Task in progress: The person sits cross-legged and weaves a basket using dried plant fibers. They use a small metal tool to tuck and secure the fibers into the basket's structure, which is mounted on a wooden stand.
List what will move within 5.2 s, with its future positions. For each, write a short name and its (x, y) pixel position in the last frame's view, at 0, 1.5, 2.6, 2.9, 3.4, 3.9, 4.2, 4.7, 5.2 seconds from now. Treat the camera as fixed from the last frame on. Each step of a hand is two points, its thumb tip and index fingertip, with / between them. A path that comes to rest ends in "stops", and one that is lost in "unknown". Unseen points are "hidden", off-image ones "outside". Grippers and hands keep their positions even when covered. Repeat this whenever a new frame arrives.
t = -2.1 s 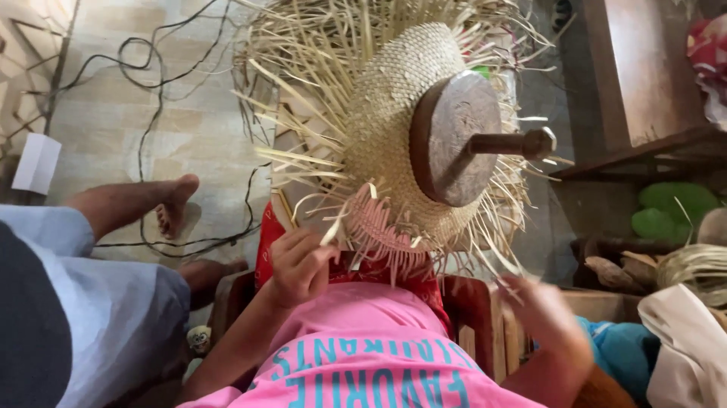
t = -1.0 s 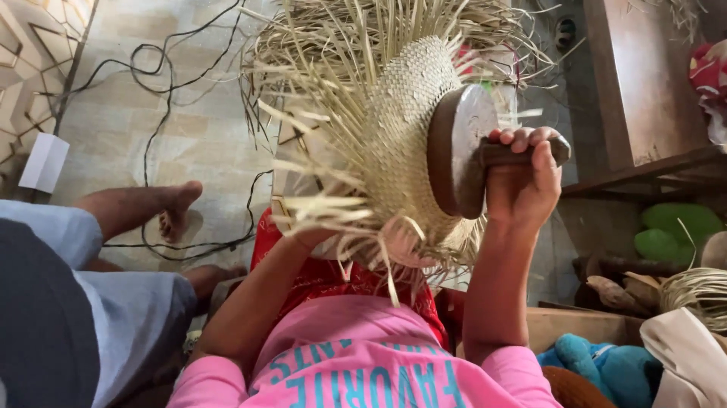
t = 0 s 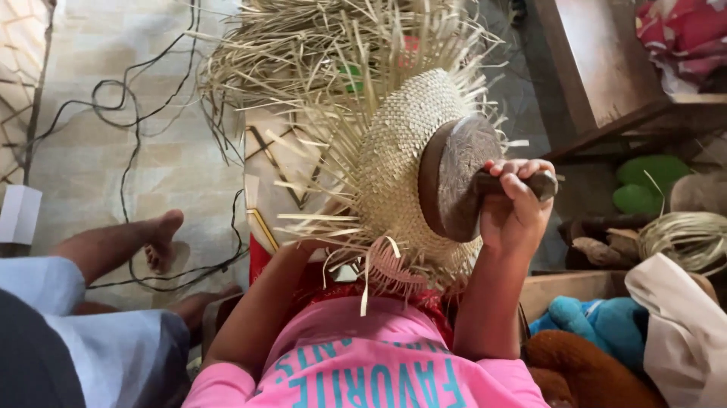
round wooden block with handle: (463, 177) (457, 190) (451, 181) (464, 187) stops
left hand: (333, 216)/(354, 208) (367, 264)/(365, 255) (367, 247)/(370, 238) (369, 236)/(375, 240) (366, 250)/(367, 237) (367, 244)/(372, 244) (351, 245)/(359, 242) (360, 243)/(351, 246) (358, 256)/(360, 245)
right hand: (504, 178)/(526, 176) (381, 281)/(380, 277) (506, 183)/(506, 170) (525, 195)/(527, 190) (477, 293)/(449, 280) (372, 276)/(365, 266) (372, 257)/(358, 243) (336, 322)/(347, 319) (529, 360)/(511, 348)

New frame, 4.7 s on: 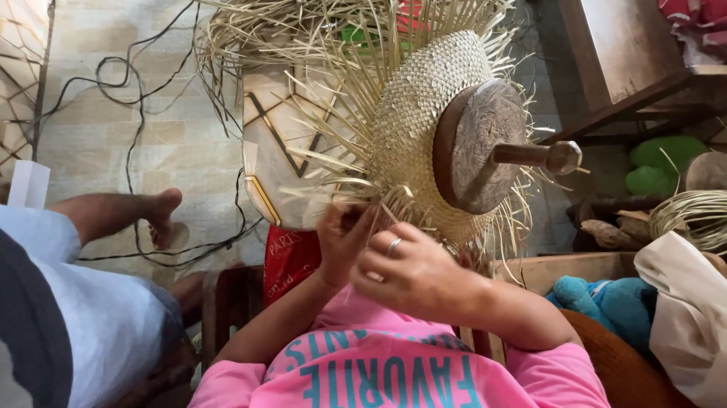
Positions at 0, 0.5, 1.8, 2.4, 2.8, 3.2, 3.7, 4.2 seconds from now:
dark-framed eyeglasses: hidden hidden hidden (617, 299) (549, 333) (447, 296) (436, 335) (458, 344)
left hand: (373, 208)/(364, 210) (372, 218)/(374, 208) (344, 329)/(343, 306) (397, 380)/(415, 363) (435, 344)/(449, 310) (452, 367)/(449, 344) (391, 407)/(385, 380) outside/(382, 385)
right hand: (352, 276)/(362, 275) (552, 313)/(531, 304) (510, 324)/(507, 327) (643, 306)/(637, 289) (561, 365)/(570, 342) (472, 345)/(448, 313) (500, 292)/(501, 268) (567, 366)/(588, 348)

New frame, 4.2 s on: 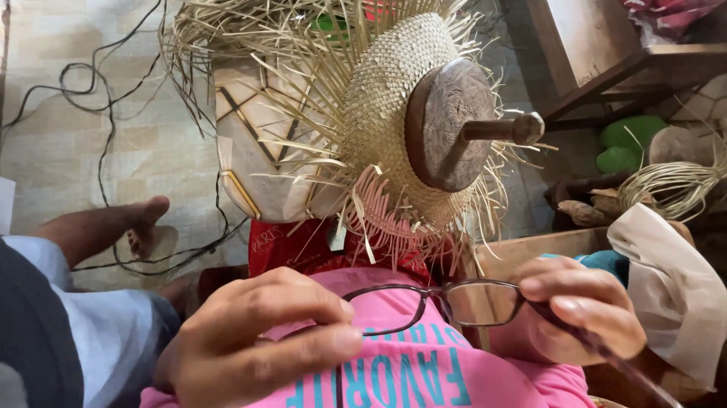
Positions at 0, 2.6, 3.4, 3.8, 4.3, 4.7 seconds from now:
left hand: (288, 373)/(357, 335) (300, 215)/(306, 208) (346, 204)/(353, 201) (340, 207)/(344, 202) (343, 206)/(348, 200) (350, 210)/(350, 199)
right hand: (539, 317)/(556, 297) (389, 190)/(384, 181) (346, 185)/(335, 180) (348, 175)/(341, 166) (357, 187)/(365, 185) (358, 187)/(366, 182)

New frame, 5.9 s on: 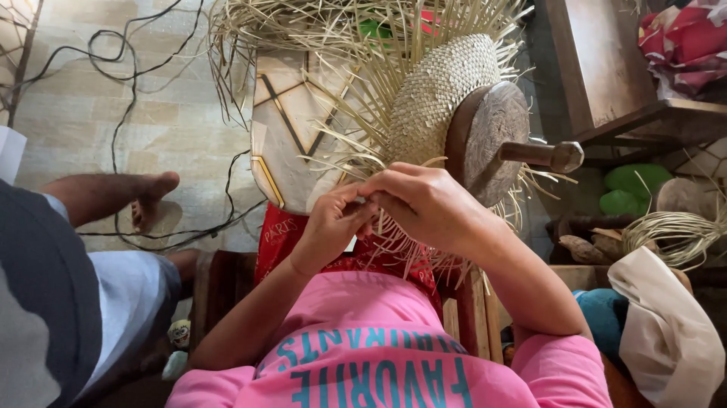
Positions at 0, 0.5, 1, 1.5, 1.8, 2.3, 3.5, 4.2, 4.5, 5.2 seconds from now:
right hand: (377, 195)/(367, 197) (372, 206)/(366, 201) (377, 207)/(369, 202) (391, 185)/(382, 188) (410, 169)/(401, 166) (385, 182)/(407, 201) (404, 165)/(406, 163) (404, 179)/(412, 187) (408, 174)/(413, 183) (386, 202)/(411, 218)

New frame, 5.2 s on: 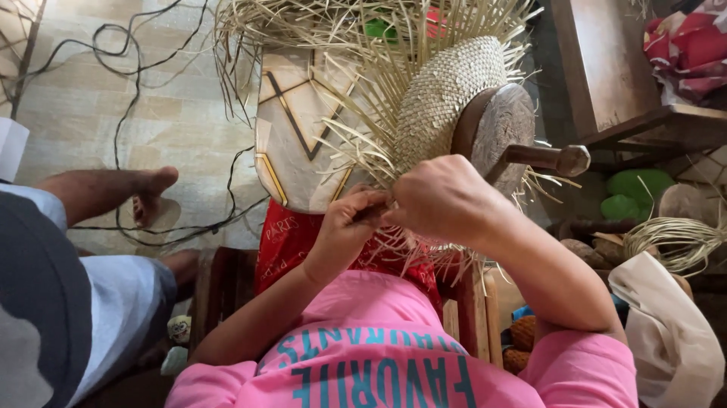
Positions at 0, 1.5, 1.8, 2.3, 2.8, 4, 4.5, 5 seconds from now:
woven straw basket: (441, 122) (450, 112) (450, 110) (447, 115) (451, 116) (444, 115) stops
left hand: (389, 211)/(396, 202) (400, 202)/(399, 218) (398, 203)/(396, 218) (399, 201)/(394, 219) (396, 198)/(392, 224) (392, 194)/(393, 198) (392, 182)/(395, 195) (397, 186)/(397, 183)
right hand: (390, 205)/(415, 221) (412, 169)/(413, 175) (409, 179)/(407, 185) (398, 200)/(399, 202) (448, 159)/(437, 150) (394, 183)/(396, 183) (411, 202)/(402, 198) (389, 181)/(395, 176)

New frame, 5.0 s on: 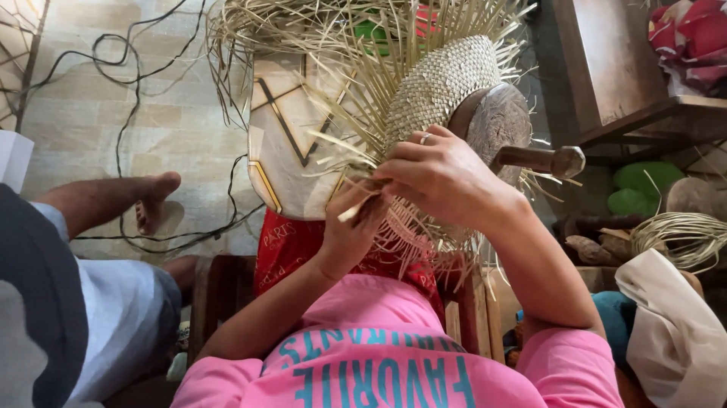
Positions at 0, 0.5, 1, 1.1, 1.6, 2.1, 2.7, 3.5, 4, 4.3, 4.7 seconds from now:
left hand: (387, 192)/(388, 189) (393, 190)/(381, 197) (390, 185)/(387, 205) (389, 187)/(386, 209) (385, 189)/(388, 196) (382, 190)/(379, 189) (380, 191)/(376, 191) (380, 198)/(375, 199) (379, 202)/(381, 205) (383, 206)/(382, 213) (388, 202)/(385, 214)
right hand: (378, 188)/(384, 182) (371, 189)/(381, 184) (397, 190)/(396, 182) (398, 188)/(399, 183) (386, 203)/(373, 204) (391, 193)/(386, 188) (373, 202)/(374, 209) (356, 249)/(350, 246) (386, 211)/(409, 219) (380, 197)/(389, 197) (394, 183)/(394, 180)

